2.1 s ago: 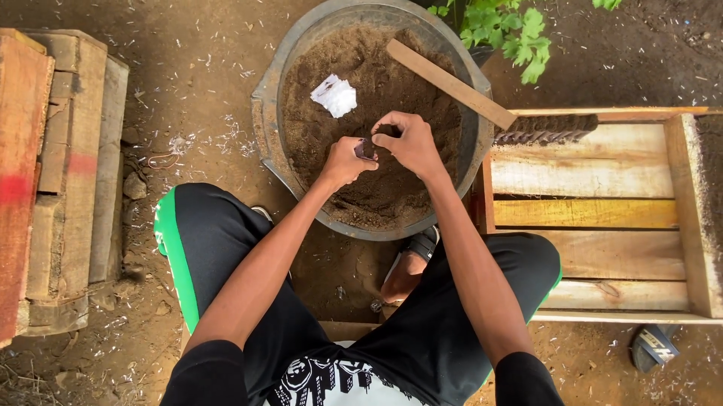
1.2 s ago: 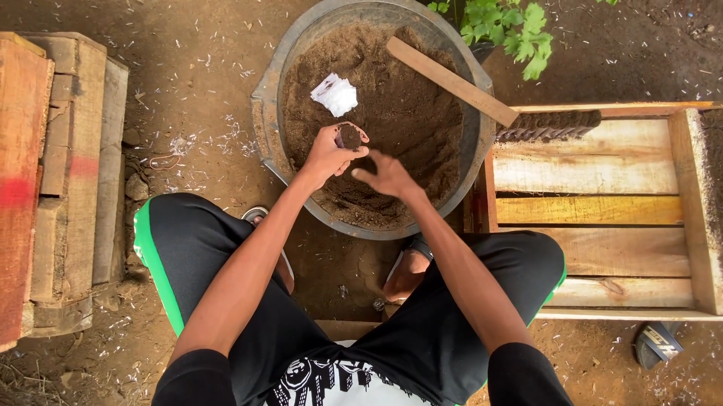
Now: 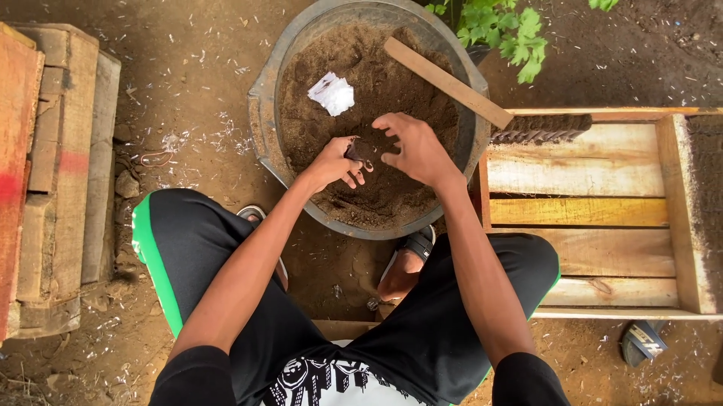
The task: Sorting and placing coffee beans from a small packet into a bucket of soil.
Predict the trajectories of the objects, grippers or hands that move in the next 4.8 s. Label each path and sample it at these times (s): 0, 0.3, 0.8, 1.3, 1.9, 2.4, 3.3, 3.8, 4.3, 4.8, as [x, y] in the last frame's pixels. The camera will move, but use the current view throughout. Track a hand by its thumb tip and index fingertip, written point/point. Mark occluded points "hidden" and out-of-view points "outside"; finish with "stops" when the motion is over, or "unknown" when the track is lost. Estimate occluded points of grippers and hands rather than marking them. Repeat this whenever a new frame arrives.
small clear plastic seedling bag: [355, 152] [364, 161] [359, 166] [516, 117] [602, 132] [589, 126] stops
small clear plastic seedling bag: hidden hidden hidden hidden hidden hidden hidden [338, 89] [354, 85] [376, 119]
left hand: [360, 165]/[368, 149] [359, 174]/[376, 152] [358, 179]/[377, 159] [368, 148]/[369, 145] [368, 154]/[370, 146] [373, 156]/[375, 150] [319, 107]/[320, 98] [301, 91]/[309, 83] [312, 92]/[312, 77] [375, 118]/[375, 118]
right hand: [387, 156]/[377, 125] [369, 172]/[356, 146] [361, 178]/[361, 167] [502, 133]/[510, 125] [597, 146]/[602, 139] [587, 132]/[596, 124] [445, 43]/[442, 35] [338, 95]/[346, 86] [363, 82]/[365, 83] [376, 136]/[377, 133]

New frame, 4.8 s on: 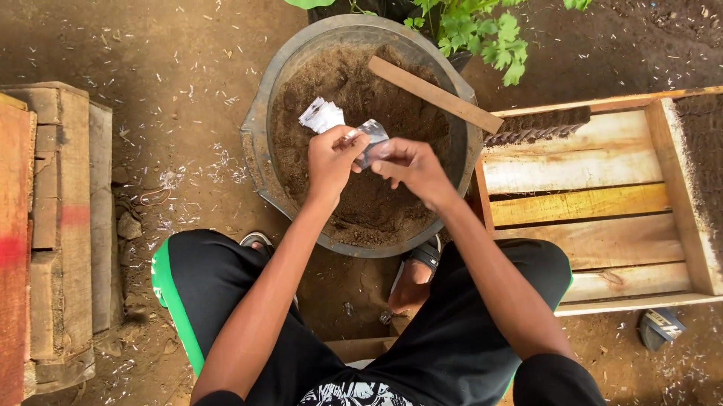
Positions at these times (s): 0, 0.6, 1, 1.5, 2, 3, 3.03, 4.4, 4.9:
small clear plastic seedling bag: [371, 141] [373, 143] [364, 160] [353, 149] [352, 147] [351, 161] [352, 161] [367, 170] [357, 162]
left hand: [369, 141]/[369, 140] [375, 148]/[366, 146] [358, 150]/[357, 161] [346, 153]/[342, 161] [351, 150]/[348, 158] [343, 154]/[345, 160] [343, 154]/[344, 160] [366, 167]/[370, 166] [361, 162]/[367, 161]
right hand: [372, 159]/[373, 155] [367, 147]/[376, 163] [363, 153]/[368, 163] [363, 157]/[367, 167] [360, 158]/[370, 163] [387, 146]/[405, 118] [382, 148]/[399, 119] [384, 167]/[379, 160] [379, 181]/[373, 167]

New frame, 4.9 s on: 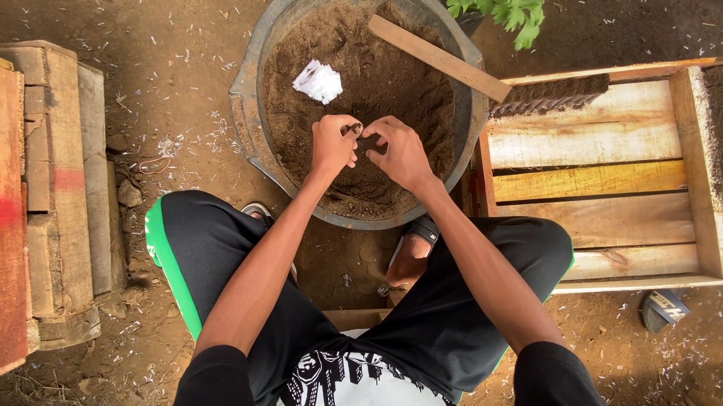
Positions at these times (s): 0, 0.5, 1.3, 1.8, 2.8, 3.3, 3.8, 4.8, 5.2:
small clear plastic seedling bag: [352, 132] [359, 144] [361, 150] [362, 154] [351, 141] [344, 137] [361, 152] [355, 147] [343, 127]
left hand: [357, 131]/[363, 130] [356, 140]/[362, 134] [372, 168]/[377, 154] [368, 170]/[372, 165] [365, 148]/[367, 135] [355, 139]/[356, 128] [366, 165]/[370, 147] [370, 164]/[363, 162] [362, 138]/[362, 124]
right hand: [374, 151]/[367, 137] [368, 149]/[371, 145] [377, 154]/[374, 151] [383, 163]/[379, 158] [367, 123]/[363, 121] [350, 183]/[359, 159] [376, 139]/[370, 131] [364, 156]/[359, 150] [369, 138]/[369, 126]

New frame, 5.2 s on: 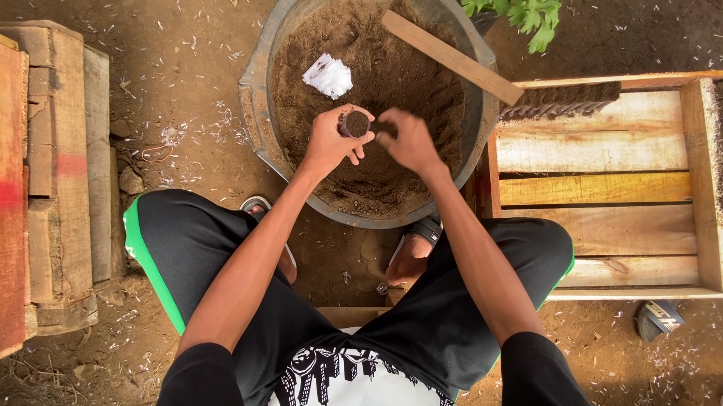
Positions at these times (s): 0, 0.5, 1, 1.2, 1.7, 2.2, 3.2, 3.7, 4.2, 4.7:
small clear plastic seedling bag: [354, 125] [352, 132] [360, 139] [361, 140] [373, 148] [377, 143] hidden hidden hidden [622, 92]
left hand: [372, 137]/[373, 123] [365, 143]/[366, 127] [372, 152]/[370, 145] [373, 152]/[368, 150] [367, 163]/[380, 134] [364, 158]/[376, 136] [356, 140]/[358, 132] [366, 142]/[366, 137] [346, 128]/[346, 136] [341, 159]/[338, 154]
right hand: [378, 137]/[378, 125] [370, 178]/[367, 164] [371, 137]/[365, 121] [379, 133]/[370, 118] [381, 161]/[369, 133] [373, 155]/[370, 141] unknown

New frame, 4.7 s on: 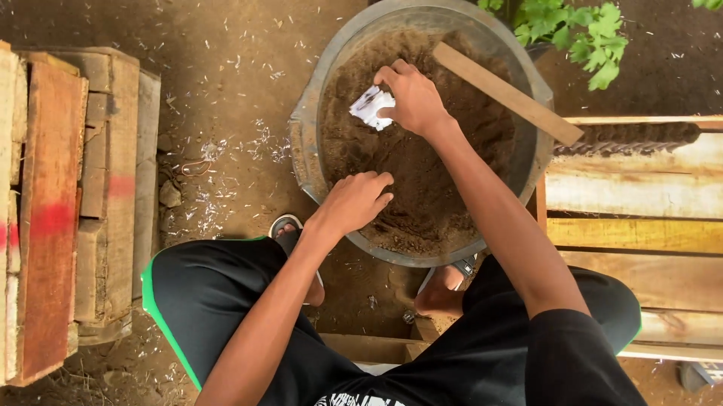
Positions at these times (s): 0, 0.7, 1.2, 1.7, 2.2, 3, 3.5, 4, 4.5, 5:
small clear plastic seedling bag: hidden [386, 97] [431, 103] [451, 136] [476, 124] [457, 145] [427, 155] [416, 148] [420, 146] [411, 152]
spare clear plastic seedling bag: hidden hidden [421, 107] [426, 148] [388, 103] hidden hidden hidden hidden hidden
left hand: [389, 197]/[386, 191] [388, 189]/[379, 190] [402, 142]/[388, 120] [420, 143]/[418, 146] [376, 79]/[371, 69] [439, 147]/[419, 137] [414, 154]/[414, 166] [412, 154]/[407, 166] [414, 156]/[409, 159] [405, 162]/[410, 149]
right hand: [381, 114]/[380, 86] [389, 91]/[393, 90] [440, 103]/[438, 111] [450, 142]/[450, 150] [480, 129]/[479, 133] [442, 153]/[450, 166] [433, 146]/[429, 159] [427, 162]/[432, 167] stops

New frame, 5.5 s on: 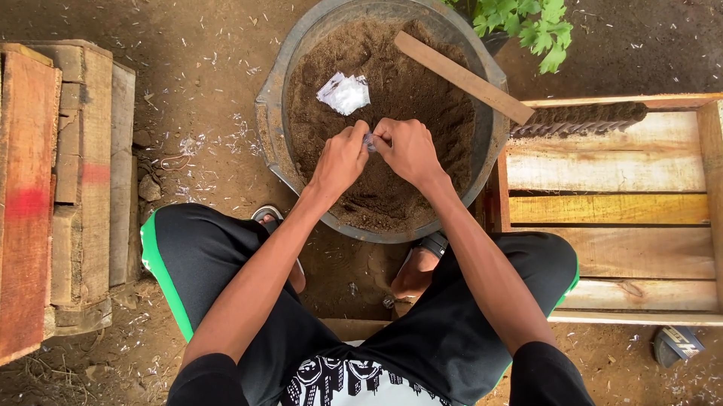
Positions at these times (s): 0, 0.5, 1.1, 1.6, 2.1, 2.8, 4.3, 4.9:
small clear plastic seedling bag: [369, 142] [368, 147] [349, 136] [358, 141] [383, 157] [382, 151] [380, 155] [370, 157]
left hand: [362, 145]/[367, 138] [361, 137]/[361, 143] [340, 128]/[339, 133] [351, 133]/[348, 134] [380, 151]/[379, 139] [376, 143]/[380, 143] [393, 170]/[388, 166] [387, 172]/[379, 173]
right hand: [381, 143]/[382, 145] [380, 145]/[383, 150] [362, 158]/[383, 138] [360, 190]/[362, 167] [395, 151]/[390, 145] [403, 155]/[394, 142] [402, 157]/[387, 154] [375, 159]/[369, 157]

